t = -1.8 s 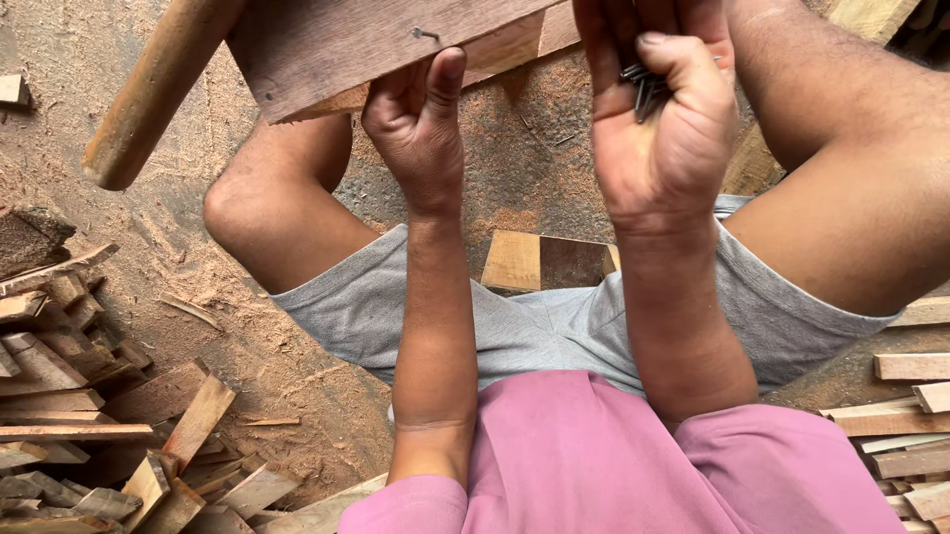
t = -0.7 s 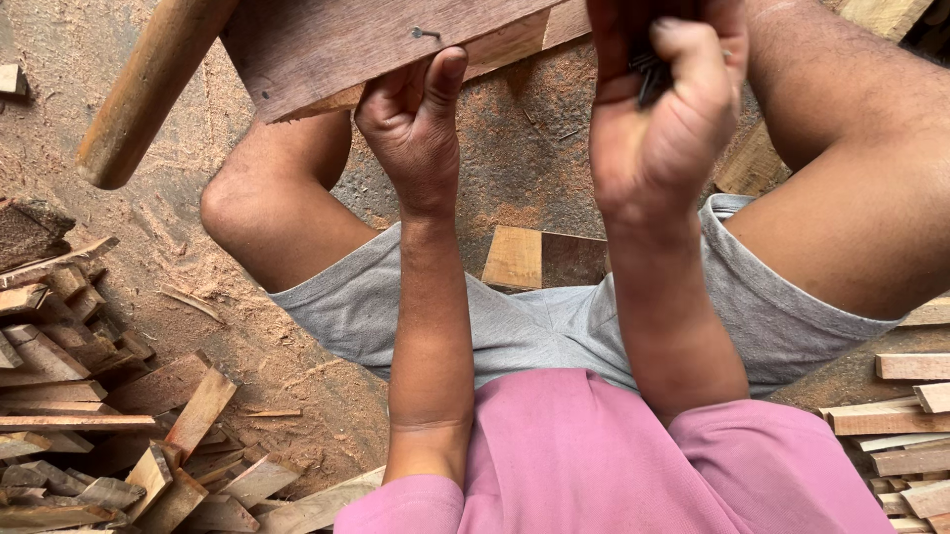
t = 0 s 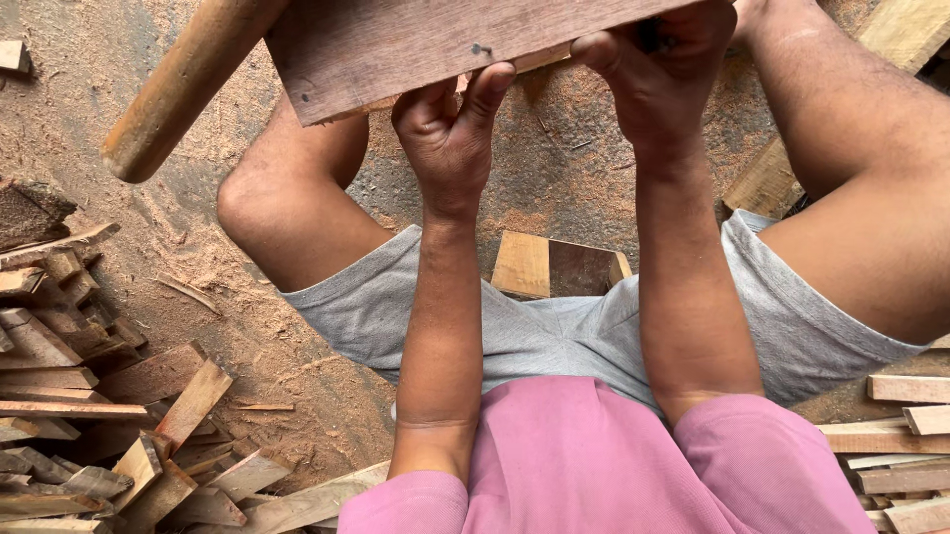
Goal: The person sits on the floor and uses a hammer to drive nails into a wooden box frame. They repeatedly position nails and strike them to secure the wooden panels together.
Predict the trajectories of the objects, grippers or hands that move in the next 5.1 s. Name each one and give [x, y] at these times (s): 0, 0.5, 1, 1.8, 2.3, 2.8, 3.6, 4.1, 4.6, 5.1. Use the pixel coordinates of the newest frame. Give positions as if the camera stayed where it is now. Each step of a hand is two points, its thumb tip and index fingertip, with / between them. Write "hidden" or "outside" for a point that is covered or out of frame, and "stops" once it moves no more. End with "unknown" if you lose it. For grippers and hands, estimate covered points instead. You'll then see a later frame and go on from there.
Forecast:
wooden-handled hammer: [230, 27] [230, 27] [230, 27] [335, 23] [395, 203] [277, 348] [207, 405] [437, 155] [392, 143] [363, 258]
wooden box frame with plywood panel: [468, 27] [478, 24] outside outside outside outside outside outside outside outside
left hand: [503, 84]/[497, 70] [505, 90]/[500, 71] [407, 164]/[362, 133] [344, 155]/[289, 132] [399, 252]/[337, 202] [390, 257]/[345, 216] [345, 286]/[337, 258] [402, 240]/[377, 183] [398, 232]/[338, 169] [412, 258]/[350, 204]
right hand: [587, 48]/[605, 35] [568, 53]/[592, 52] [581, 57]/[611, 46] [591, 43]/[616, 31] [591, 55]/[612, 19] [588, 53]/[610, 24] [583, 45]/[609, 24] [590, 50]/[624, 4] [589, 39]/[610, 18] [578, 54]/[597, 33]

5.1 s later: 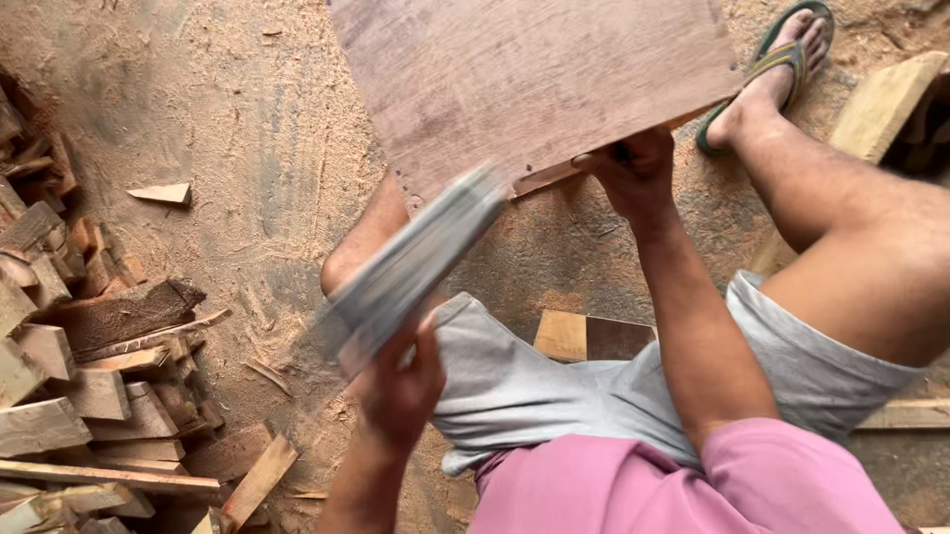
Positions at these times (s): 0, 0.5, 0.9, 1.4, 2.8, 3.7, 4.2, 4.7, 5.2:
wooden-handled hammer: [404, 304] [435, 236] [431, 260] [434, 291] [418, 292] [452, 337] [432, 325] [414, 295] [436, 277]
wooden box frame with plywood panel: [527, 62] [515, 55] [490, 88] [451, 108] stops
steel nail: hidden hidden hidden hidden [489, 310] [490, 182] [494, 181] [504, 177] hidden
left hand: [442, 309]/[398, 266] [435, 292]/[392, 256] [438, 298]/[412, 282] [478, 321]/[459, 314] [475, 320]/[455, 324] [494, 381]/[485, 375] [472, 363]/[465, 353] [433, 343]/[412, 314] [427, 327]/[387, 281]
right hand: [574, 161]/[587, 147] [576, 166]/[588, 134] [544, 192]/[554, 177] [577, 220]/[546, 239] [493, 321]/[491, 309] [484, 185]/[489, 174] [484, 186]/[492, 172] [490, 179]/[499, 173] [501, 178]/[508, 177]

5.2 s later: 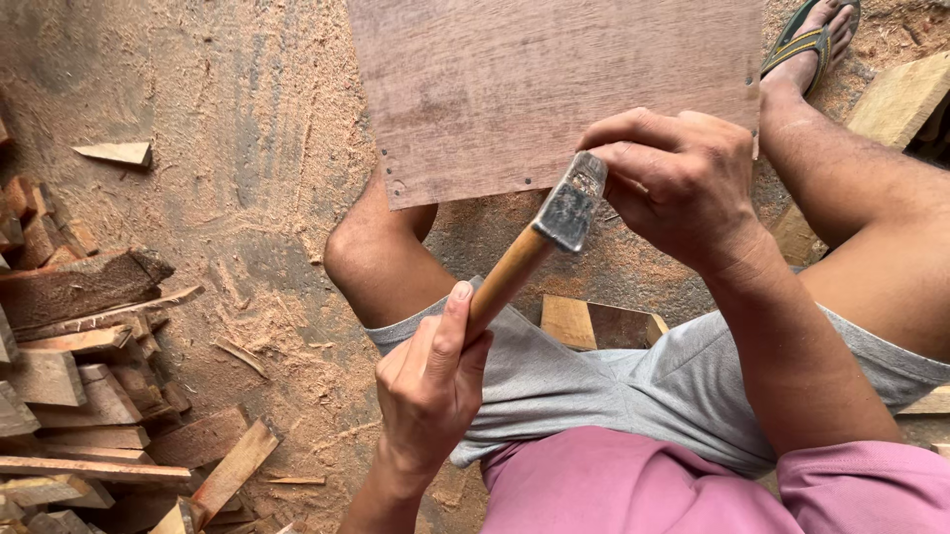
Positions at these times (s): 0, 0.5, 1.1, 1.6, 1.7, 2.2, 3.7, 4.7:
wooden-handled hammer: [508, 274] [508, 252] [444, 271] [316, 431] [477, 310] [504, 242] [303, 228] [331, 60]
wooden box frame with plywood panel: [549, 62] [549, 62] [549, 62] [549, 62] [549, 62] [549, 62] outside outside
left hand: [493, 329]/[457, 280] [479, 325]/[454, 271] [457, 341]/[415, 289] [451, 340]/[421, 289] [475, 315]/[449, 265] [474, 307]/[453, 257] [363, 179]/[369, 183] [408, 56]/[406, 55]
right hand: [584, 163]/[594, 163] [581, 170]/[595, 164] [668, 118]/[638, 127] [667, 111]/[639, 117] [666, 110]/[635, 113] [666, 102]/[636, 105] outside outside

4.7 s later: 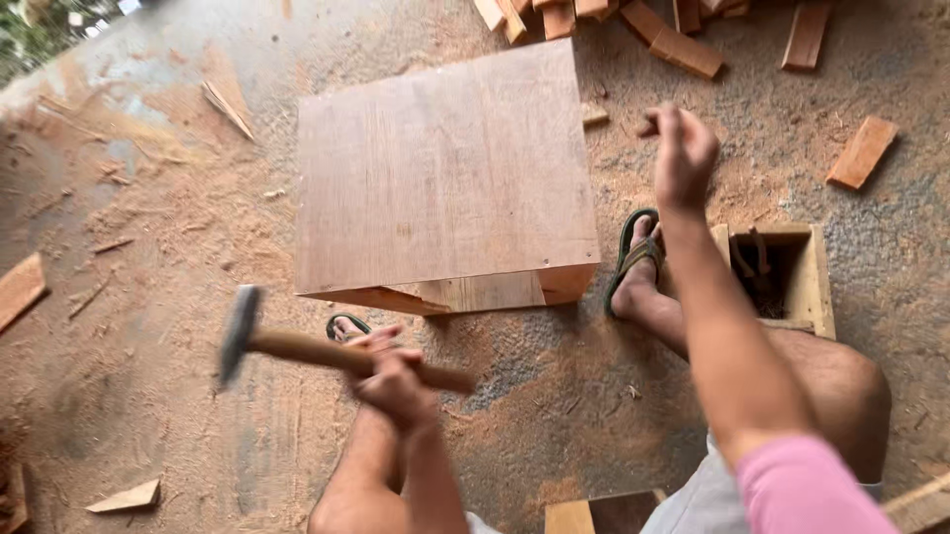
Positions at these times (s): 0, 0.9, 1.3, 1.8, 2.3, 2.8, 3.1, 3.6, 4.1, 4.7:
wooden-handled hammer: [319, 353] [269, 212] [240, 247] [425, 475] [497, 473] [481, 455] [446, 431] [447, 443] [435, 503] [482, 528]
wooden box frame with plywood panel: [445, 185] [463, 193] [474, 254] [482, 313] stops
bunch of nails: hidden hidden hidden [530, 414] [527, 429] [525, 445] hidden hidden hidden hidden
steel nail: hidden hidden hidden hidden hidden hidden [491, 462] [483, 417] [474, 367] [472, 351]
left hand: [373, 335]/[372, 333] [328, 217]/[293, 210] [270, 242]/[239, 228] [461, 480]/[457, 473] [508, 491]/[499, 493] [500, 488]/[496, 488] [488, 470]/[484, 464] [471, 480]/[459, 480] [474, 520]/[467, 515] outside
right hand: [666, 108]/[640, 124] [575, 227]/[572, 234] [585, 327]/[572, 335] [541, 396]/[533, 397] [526, 448]/[513, 439] [533, 422]/[520, 415] [511, 461]/[503, 440] [481, 489]/[471, 479] [487, 361]/[490, 355] [488, 348]/[494, 347]

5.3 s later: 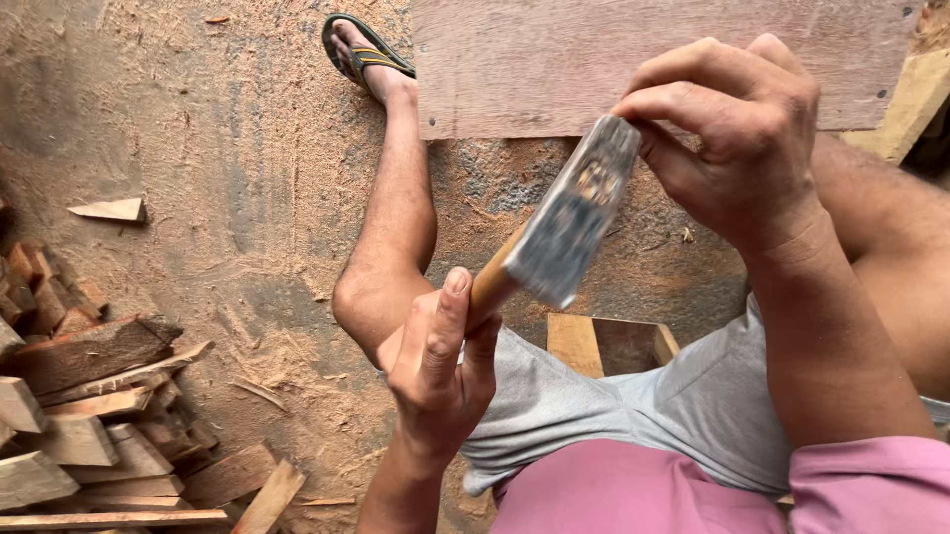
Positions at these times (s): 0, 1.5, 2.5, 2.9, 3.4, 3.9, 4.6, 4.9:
wooden-handled hammer: [502, 279] [428, 106] stops
wooden box frame with plywood panel: [616, 44] [655, 73] [627, 83] [634, 84] [629, 85] [623, 81] [617, 93] [622, 101]
bunch of nails: hidden hidden [686, 148] [681, 147] [707, 162] [735, 179] [688, 151] [684, 141]
steel nail: hidden [608, 138] [608, 138] [599, 131] [585, 127] [570, 116] [569, 122] [577, 128]
left hand: [491, 303]/[453, 275] [512, 199]/[495, 181] [386, 209]/[451, 130] [571, 163]/[569, 156] [580, 148]/[576, 140] [563, 140]/[557, 125] [564, 147]/[557, 131] [566, 149]/[560, 138]
right hand: [619, 113]/[625, 114] [641, 175]/[685, 119] [644, 150]/[666, 146] [637, 155]/[651, 140] [735, 156]/[752, 129] [746, 163]/[787, 98] [651, 148]/[660, 140] [621, 155]/[652, 118]

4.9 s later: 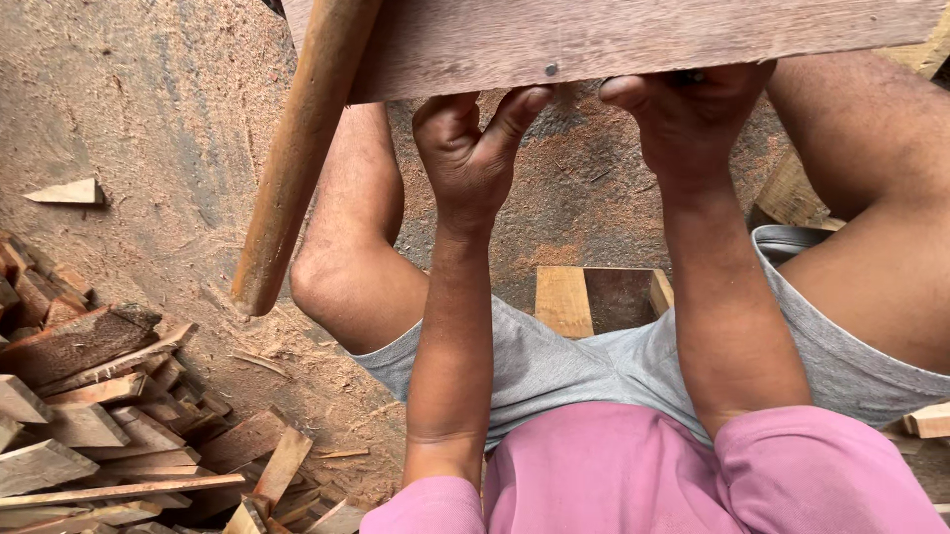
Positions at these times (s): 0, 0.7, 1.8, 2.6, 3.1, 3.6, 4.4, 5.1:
wooden-handled hammer: [324, 77] [324, 77] [462, 218] [391, 246] outside [493, 231] [497, 208] [502, 334]
wooden box frame with plywood panel: [609, 30] [622, 21] outside outside outside outside outside outside
left hand: [539, 100]/[530, 84] [430, 221]/[388, 193] [438, 303]/[378, 271] [406, 336]/[350, 309] [428, 350]/[397, 325] [462, 305]/[417, 261] [479, 283]/[440, 233] [529, 355]/[518, 325]
right hand: [609, 103]/[648, 45] [621, 91]/[648, 55] [633, 87]/[665, 45] [619, 71]/[667, 36] [611, 62]/[652, 17] [611, 71]/[646, 25] [616, 41]/[633, 29] [621, 188]/[613, 160]

